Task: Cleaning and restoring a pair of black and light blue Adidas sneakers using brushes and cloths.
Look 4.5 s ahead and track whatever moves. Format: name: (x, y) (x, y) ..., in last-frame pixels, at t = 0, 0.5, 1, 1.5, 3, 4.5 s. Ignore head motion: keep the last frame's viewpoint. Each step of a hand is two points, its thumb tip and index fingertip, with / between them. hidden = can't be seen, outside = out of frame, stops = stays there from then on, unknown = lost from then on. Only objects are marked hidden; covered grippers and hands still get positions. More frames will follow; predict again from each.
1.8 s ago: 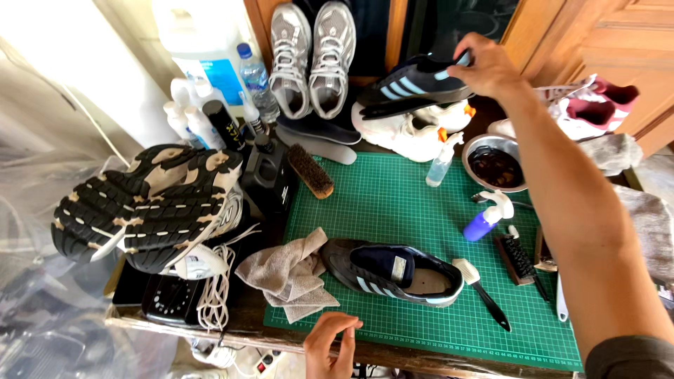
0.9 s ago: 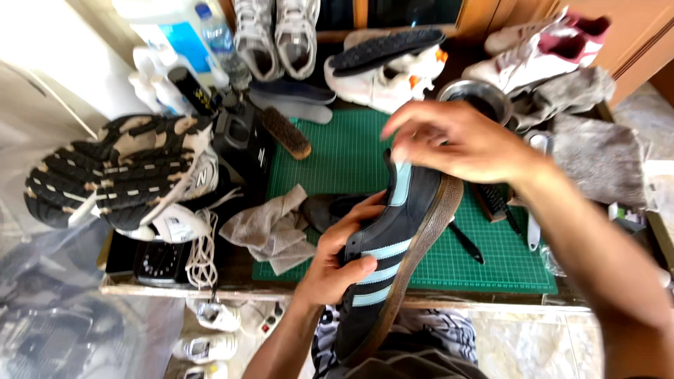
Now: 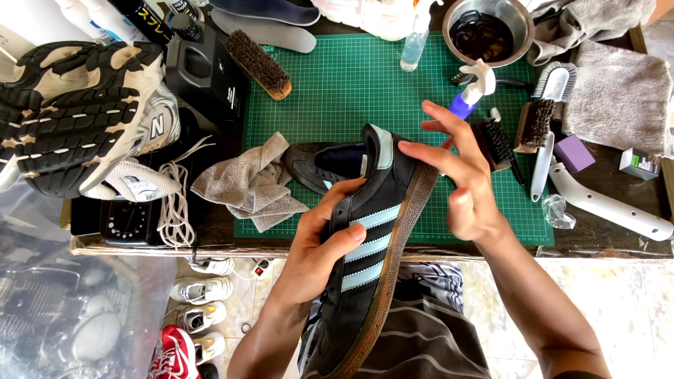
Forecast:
black Adidas sneaker with light blue stripes: (374, 242) (379, 245) (379, 245) (379, 246) (383, 249) (404, 211)
left hand: (362, 226)/(375, 200) (364, 236)/(381, 217) (366, 232)/(381, 219) (369, 231)/(383, 216) (366, 254)/(366, 253) (370, 345)/(326, 254)
right hand: (460, 194)/(404, 149) (474, 162)/(397, 150) (455, 204)/(412, 144) (443, 251)/(406, 185) (490, 165)/(403, 153) (421, 214)/(430, 193)

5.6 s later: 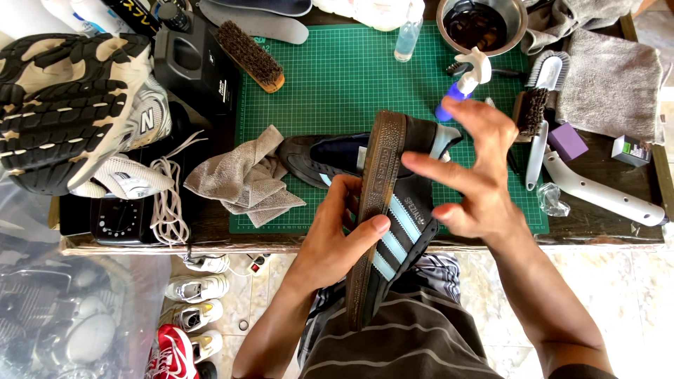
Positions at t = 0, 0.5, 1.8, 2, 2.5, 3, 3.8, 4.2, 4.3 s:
black Adidas sneaker with light blue stripes: (395, 216) (385, 225) (385, 222) (391, 216) (386, 212) (337, 218) (348, 170) (340, 133) (347, 82)
left hand: (385, 218)/(371, 200) (369, 207)/(370, 206) (369, 200)/(370, 202) (369, 218)/(369, 205) (352, 260)/(356, 202) (312, 182)/(304, 186) (348, 177)/(324, 184) (352, 161)/(334, 159) (357, 145)/(324, 128)
right hand: (438, 215)/(404, 160) (470, 150)/(406, 127) (462, 231)/(409, 190) (504, 213)/(451, 164) (530, 197)/(491, 138) (495, 219)/(476, 163) (457, 248)/(440, 194) (439, 147)/(423, 143) (450, 56)/(436, 49)

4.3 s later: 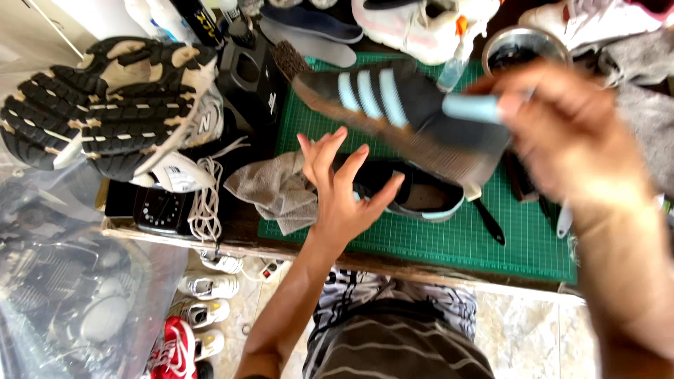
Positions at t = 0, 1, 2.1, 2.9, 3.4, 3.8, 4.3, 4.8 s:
black Adidas sneaker with light blue stripes: (400, 116) (411, 13) (411, 269) (439, 258) (421, 230) (408, 219) (416, 220) (419, 216)
white-headed brush with black handle: (483, 213) (483, 213) (518, 191) (472, 324) (482, 219) (455, 255) (465, 242) (465, 245)
left hand: (397, 173)/(369, 153) (372, 175)/(364, 128) (387, 280)/(393, 261) (424, 308)/(405, 291) (397, 271)/(382, 267) (426, 251)/(403, 246) (436, 221)/(413, 232) (421, 225)/(411, 226)
right hand: (503, 105)/(490, 97) (481, 16)/(460, 9) (537, 203)/(531, 199) (502, 243)/(506, 271) (495, 181)/(491, 213) (503, 184)/(501, 212) (522, 169)/(510, 191) (508, 170)/(503, 195)

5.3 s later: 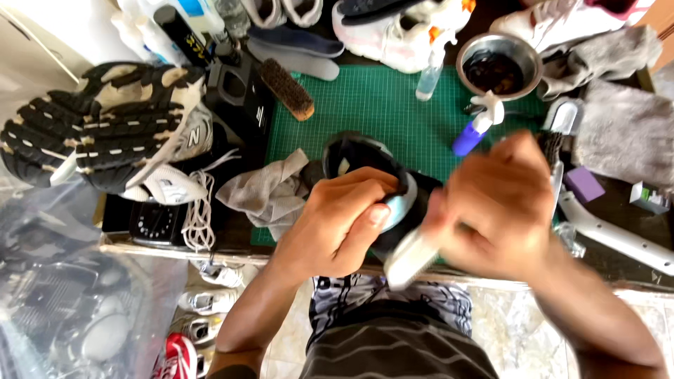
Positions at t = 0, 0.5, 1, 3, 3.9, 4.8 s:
black Adidas sneaker with light blue stripes: (379, 195) (378, 212) (382, 215) (379, 200) (397, 213) (379, 209)
white-headed brush with black handle: (417, 253) (453, 259) (450, 195) (426, 205) (457, 165) (436, 237)
left hand: (378, 213)/(372, 220) (357, 234)/(364, 231) (340, 225)/(359, 238) (392, 173)/(379, 190) (401, 194)/(379, 211) (361, 240)/(338, 246)
right hand: (447, 175)/(450, 194) (460, 161)/(491, 196) (448, 147)/(462, 182) (482, 149)/(486, 187) (471, 133)/(469, 162) (456, 158)/(470, 202)

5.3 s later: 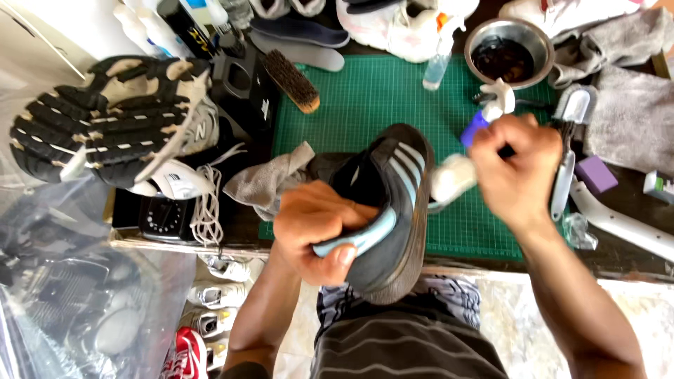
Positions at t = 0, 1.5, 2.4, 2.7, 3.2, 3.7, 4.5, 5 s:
black Adidas sneaker with light blue stripes: (384, 211) (394, 155) (416, 170) (420, 174) (436, 212) (374, 215) (375, 249) (377, 244)
white-headed brush with black handle: (459, 176) (483, 196) (469, 191) stops
left hand: (354, 243)/(329, 244) (394, 239)/(359, 253) (378, 220)/(361, 208) (378, 238)/(376, 241) (372, 203)/(382, 150) (377, 193)/(394, 172) (368, 208)/(393, 207) (369, 212)/(398, 219)
right hand: (477, 137)/(477, 168) (496, 193)/(481, 176) (472, 196)/(447, 165) (469, 183)/(462, 155) (440, 201)/(429, 191) (432, 196)/(424, 202) (479, 208)/(433, 156) (467, 235)/(432, 179)

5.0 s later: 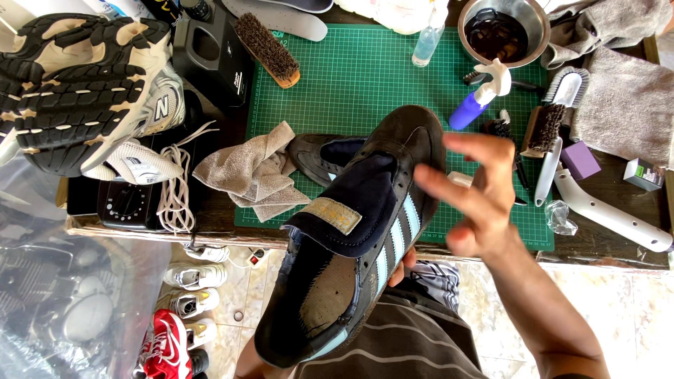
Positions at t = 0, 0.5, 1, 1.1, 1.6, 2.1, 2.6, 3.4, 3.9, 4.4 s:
black Adidas sneaker with light blue stripes: (358, 232) (363, 233) (325, 177) (331, 176) (336, 125) (310, 68) outside hidden hidden outside
black Adidas sneaker with light blue stripes: (324, 156) (324, 156) (324, 156) (324, 156) (324, 156) (324, 156) (324, 156) (324, 156) (341, 178) (314, 145)
left hand: (350, 199)/(380, 205) (364, 201)/(394, 218) (367, 184)/(402, 211) (362, 183)/(395, 211) (314, 157)/(301, 119) (312, 115)/(281, 84) (334, 143)/(343, 142) (317, 192)/(316, 199) (343, 154)/(305, 119) (312, 136)/(305, 116)
right hand: (456, 241)/(420, 175) (458, 196)/(428, 134) (473, 225)/(465, 231) (469, 239)/(454, 228) (466, 214)/(465, 172) (411, 124)/(411, 111) outside (363, 146)/(346, 132) (328, 128)/(325, 119) outside

